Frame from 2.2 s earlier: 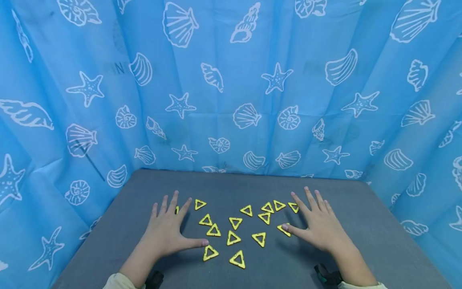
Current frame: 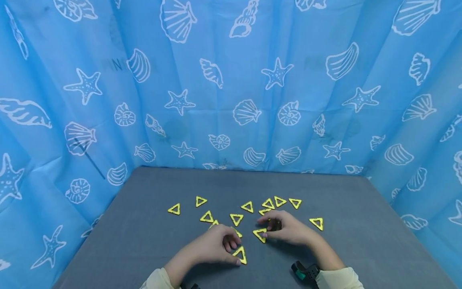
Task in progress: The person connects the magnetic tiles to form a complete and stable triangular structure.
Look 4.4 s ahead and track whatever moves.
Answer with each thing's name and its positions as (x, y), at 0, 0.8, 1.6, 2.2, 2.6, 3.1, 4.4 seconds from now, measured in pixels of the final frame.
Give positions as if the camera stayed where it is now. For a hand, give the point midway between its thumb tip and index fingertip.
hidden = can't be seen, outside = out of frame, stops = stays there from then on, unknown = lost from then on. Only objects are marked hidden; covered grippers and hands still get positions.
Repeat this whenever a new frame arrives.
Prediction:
yellow and red triangular magnetic tile: (261, 234) (260, 236) (259, 239) (252, 250) stops
left hand: (245, 254) (242, 255) (242, 255) (242, 255) (242, 255) (241, 241) (237, 239)
right hand: (265, 229) (264, 233) (263, 238) (258, 249) stops

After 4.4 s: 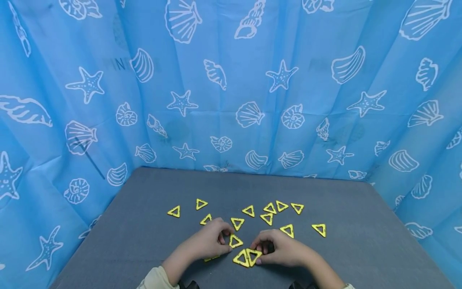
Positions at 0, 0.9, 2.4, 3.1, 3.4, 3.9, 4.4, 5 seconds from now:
yellow and red triangular magnetic tile: (253, 256) (253, 256) (250, 249) (248, 250) stops
yellow and red triangular magnetic tile: (235, 242) (234, 247) (239, 250) stops
left hand: (239, 243) (238, 250) (243, 251) stops
right hand: (258, 256) (258, 256) (255, 247) (252, 248) (252, 249) (253, 250) (252, 248) (266, 235)

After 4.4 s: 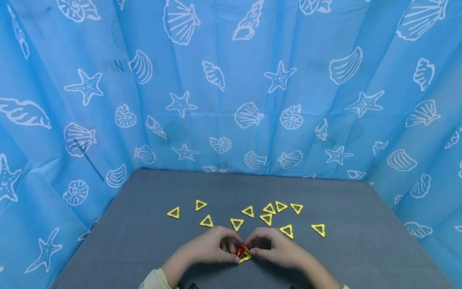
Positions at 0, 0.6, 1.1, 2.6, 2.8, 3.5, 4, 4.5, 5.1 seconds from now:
yellow and red triangular magnetic tile: (287, 231) (287, 231) (287, 231) (283, 228) (280, 230) (266, 238) (254, 246) (249, 251) (249, 253)
right hand: (252, 248) (265, 235) (286, 226) (283, 232) (282, 233) (276, 240) (265, 248) (256, 250) (251, 250)

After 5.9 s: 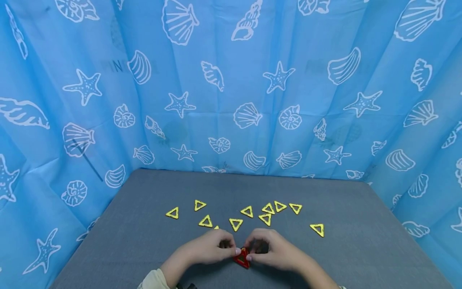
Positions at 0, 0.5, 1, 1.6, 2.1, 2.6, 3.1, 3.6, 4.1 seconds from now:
left hand: (242, 254) (242, 253) (242, 252) (242, 252) (242, 253) (236, 245) (215, 240) stops
right hand: (249, 253) (249, 252) (249, 253) (249, 254) (249, 253) (249, 253) (250, 249) (255, 233) (247, 222)

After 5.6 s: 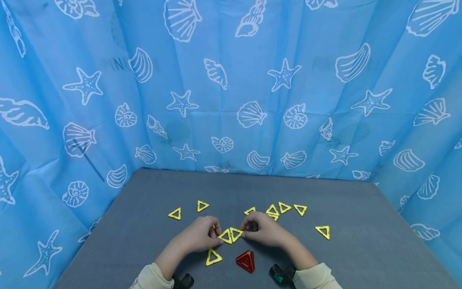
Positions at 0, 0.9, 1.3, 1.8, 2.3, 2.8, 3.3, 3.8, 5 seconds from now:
yellow and red triangular magnetic tile: hidden (210, 223) (210, 226) (213, 226) (217, 226) (224, 233) (226, 235) (226, 235) (230, 235)
left hand: (226, 240) (216, 225) (212, 229) (215, 229) (221, 225) (230, 231) (231, 234) (232, 235) (218, 251)

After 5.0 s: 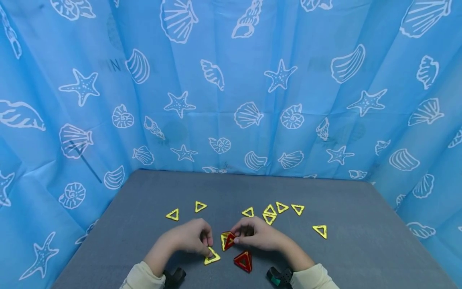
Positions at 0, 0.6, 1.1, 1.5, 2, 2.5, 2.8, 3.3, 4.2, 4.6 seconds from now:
yellow and red triangular magnetic tile: (226, 242) (227, 241) (227, 241) (227, 241) (228, 241) (228, 242) (227, 242) (228, 242) (225, 240) (222, 233)
yellow and red triangular magnetic tile: (230, 241) (229, 241) (230, 240) (229, 241) (229, 240) (229, 241) (229, 241) (229, 241) (226, 239) (223, 232)
yellow and red triangular magnetic tile: (211, 256) (211, 240) (220, 239) (223, 239) (223, 239) (224, 239) (224, 239) (224, 239) (221, 237) (218, 231)
left hand: (216, 251) (215, 236) (222, 234) (226, 230) (231, 233) (233, 238) (232, 237) (232, 238) (230, 235) (227, 228)
right hand: (236, 237) (237, 238) (237, 238) (237, 238) (237, 238) (237, 238) (237, 239) (236, 236) (241, 229) (263, 208)

